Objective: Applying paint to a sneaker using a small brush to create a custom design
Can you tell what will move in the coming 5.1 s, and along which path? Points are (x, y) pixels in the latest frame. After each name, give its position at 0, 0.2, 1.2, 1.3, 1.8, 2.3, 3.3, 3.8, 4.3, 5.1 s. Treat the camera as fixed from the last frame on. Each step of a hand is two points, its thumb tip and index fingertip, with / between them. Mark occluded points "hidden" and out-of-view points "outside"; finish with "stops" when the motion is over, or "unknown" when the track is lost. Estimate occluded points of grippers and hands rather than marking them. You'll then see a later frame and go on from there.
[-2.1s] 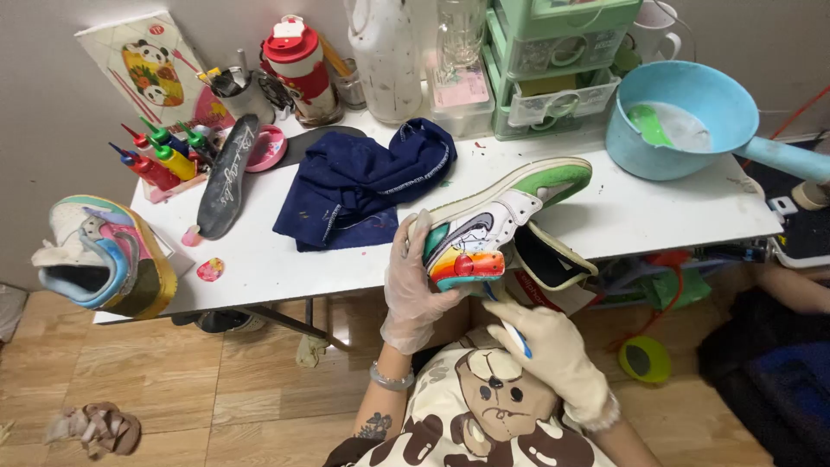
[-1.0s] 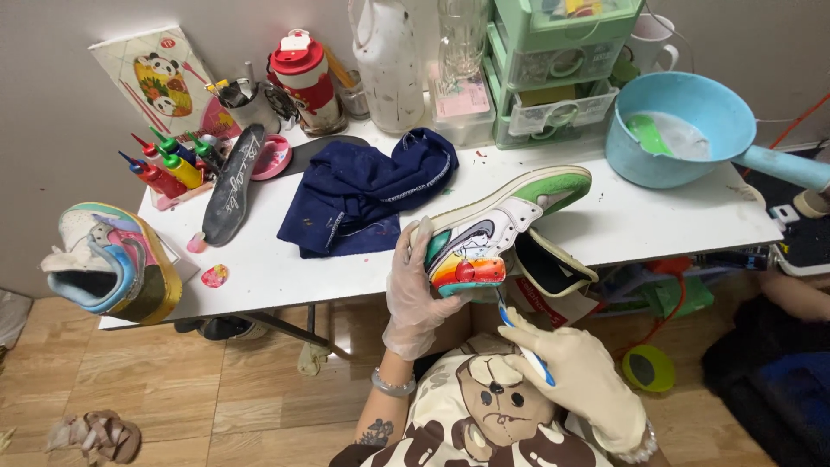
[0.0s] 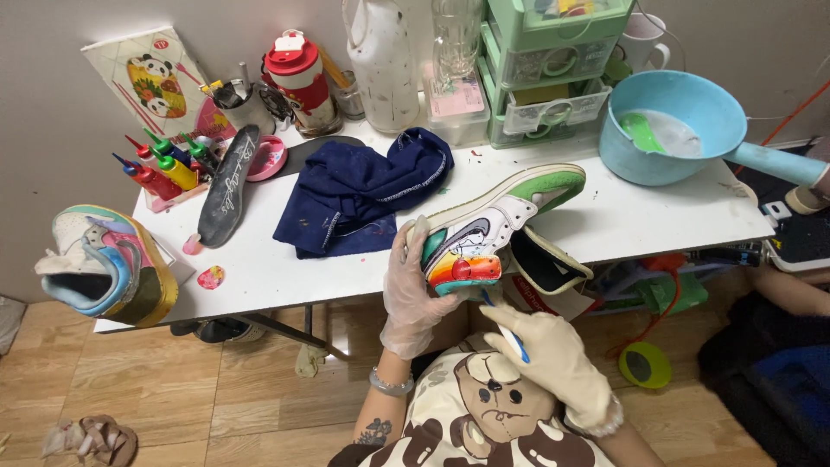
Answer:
right hand: (489, 340)/(483, 311) (488, 341)/(483, 311) (493, 351)/(486, 317) (496, 355)/(489, 321) (498, 350)/(491, 317) (491, 340)/(484, 311) (490, 334)/(485, 308) (490, 342)/(483, 312) (500, 355)/(491, 324) (482, 343)/(480, 311)

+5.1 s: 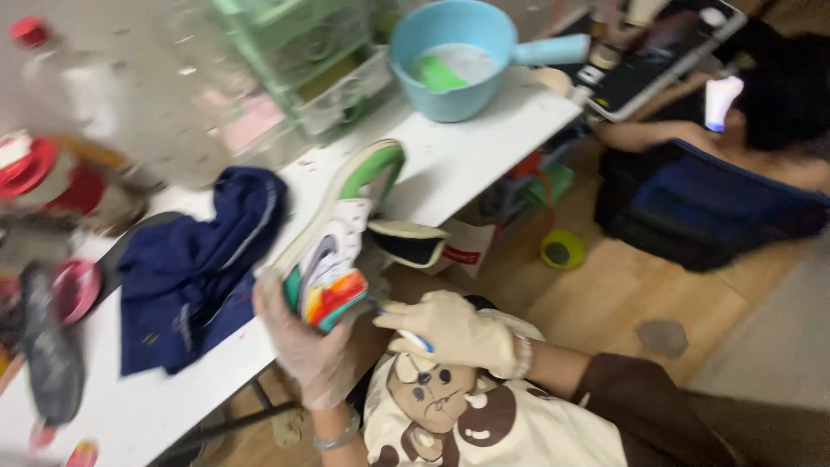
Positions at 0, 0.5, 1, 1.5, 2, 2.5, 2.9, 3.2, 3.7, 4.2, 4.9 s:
green-toed painted sneaker: (341, 237) (350, 231) (352, 226) (353, 227) (347, 232) (347, 230) stops
left hand: (352, 315)/(273, 276) (357, 317)/(282, 275) stops
right hand: (392, 349)/(376, 320) (390, 341)/(373, 316) (395, 349)/(377, 320) (404, 359)/(395, 334) (399, 365)/(401, 336) (393, 349)/(376, 323) (386, 349)/(370, 319) (391, 356)/(381, 330) (383, 348)/(369, 320) (396, 356)/(384, 326) (425, 344)/(400, 328)

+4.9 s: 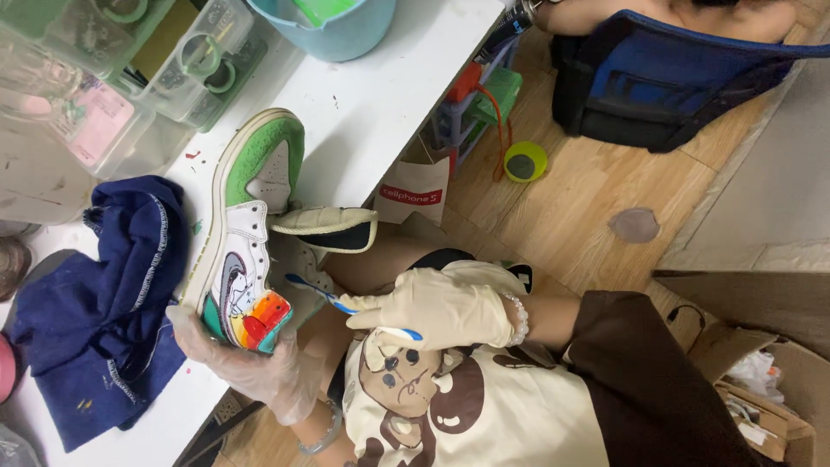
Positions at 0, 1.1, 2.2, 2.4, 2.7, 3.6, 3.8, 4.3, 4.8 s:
blue and white toothbrush: (350, 309) (331, 310) outside (525, 152) (376, 312) (343, 310) (335, 305) (343, 308) (339, 311)
left hand: (287, 319)/(185, 314) (287, 326)/(186, 316) (287, 324)/(179, 320) (282, 326)/(172, 323) (285, 326)/(165, 318) (287, 335)/(169, 318) (283, 339)/(166, 321) (302, 320)/(174, 315) (283, 331)/(175, 325)
right hand: (382, 333)/(351, 322) (348, 341)/(325, 318) outside (552, 162)/(518, 161) (395, 330)/(368, 317) (359, 338)/(346, 333) (346, 333)/(335, 323) (343, 334)/(328, 317) (350, 341)/(332, 320)

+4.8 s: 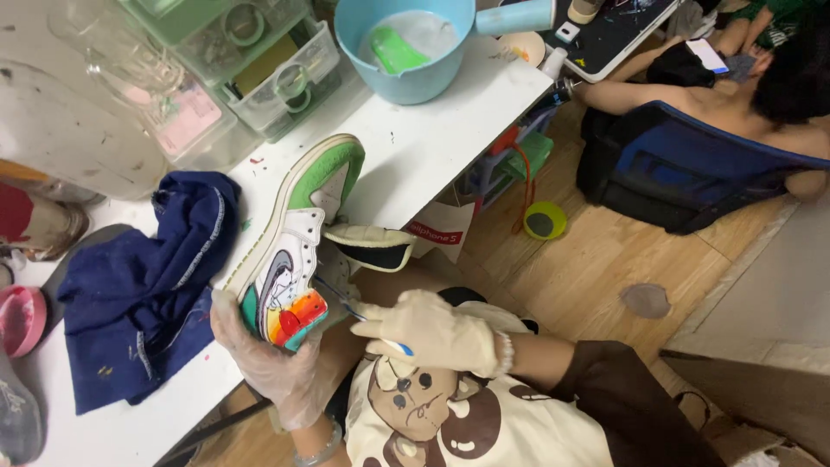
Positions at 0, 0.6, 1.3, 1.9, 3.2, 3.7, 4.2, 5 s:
blue and white toothbrush: (363, 320) (364, 323) (362, 322) (365, 307) (356, 309) (379, 333) (379, 330) (369, 298)
right hand: (369, 351)/(355, 329) (371, 360)/(356, 331) (368, 351)/(352, 329) (371, 331)/(351, 313) (366, 340)/(348, 321) (386, 362)/(368, 340) (369, 315)/(361, 296) (365, 317)/(390, 321)

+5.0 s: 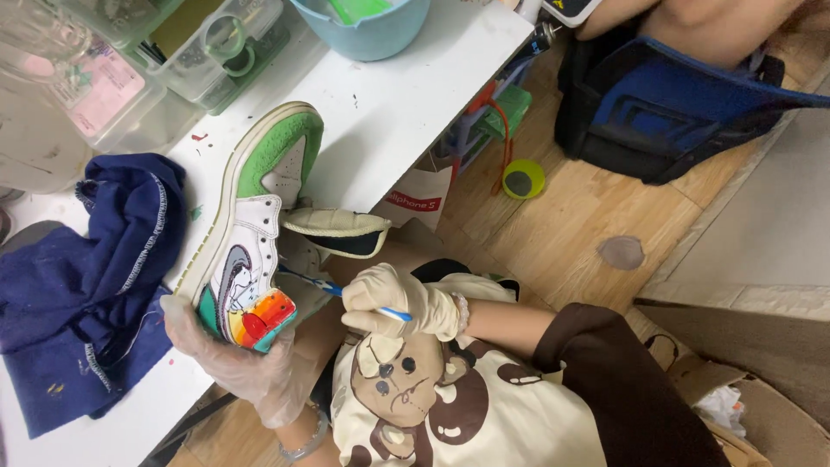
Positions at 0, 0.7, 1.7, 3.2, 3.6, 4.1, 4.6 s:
green-toed painted sneaker: (254, 227) (254, 228) (257, 233) (249, 258) (253, 262) stops
blue and white toothbrush: (345, 293) (351, 277) (358, 274) (372, 319) (376, 331) (372, 329) (365, 334)
left hand: (290, 325)/(180, 305) (293, 319)/(178, 304) (294, 318)/(183, 307) (287, 344)/(166, 315) (286, 353)/(177, 320) (300, 335)/(169, 316) (298, 335)/(165, 319)
right hand: (341, 316)/(369, 314) (358, 283)/(383, 298) (365, 274)/(394, 295) (356, 335)/(391, 347) (367, 363)/(400, 357) (362, 366)/(398, 355) (349, 372)/(390, 362)

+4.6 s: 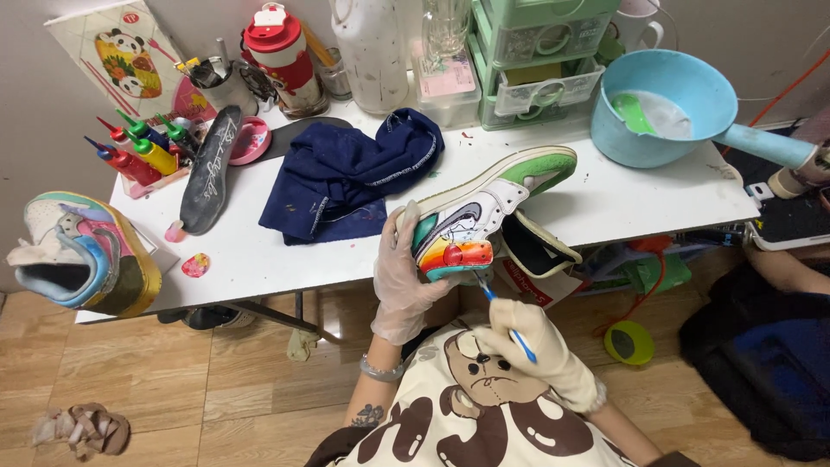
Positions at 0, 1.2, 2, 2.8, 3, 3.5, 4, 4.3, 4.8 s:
right hand: (472, 332)/(506, 349) (485, 337)/(512, 351) (467, 314)/(499, 328) (478, 347)/(516, 357) (462, 317)/(494, 328) (464, 319)/(495, 329) (472, 325)/(505, 334) (475, 337)/(501, 351) (470, 319)/(501, 329)

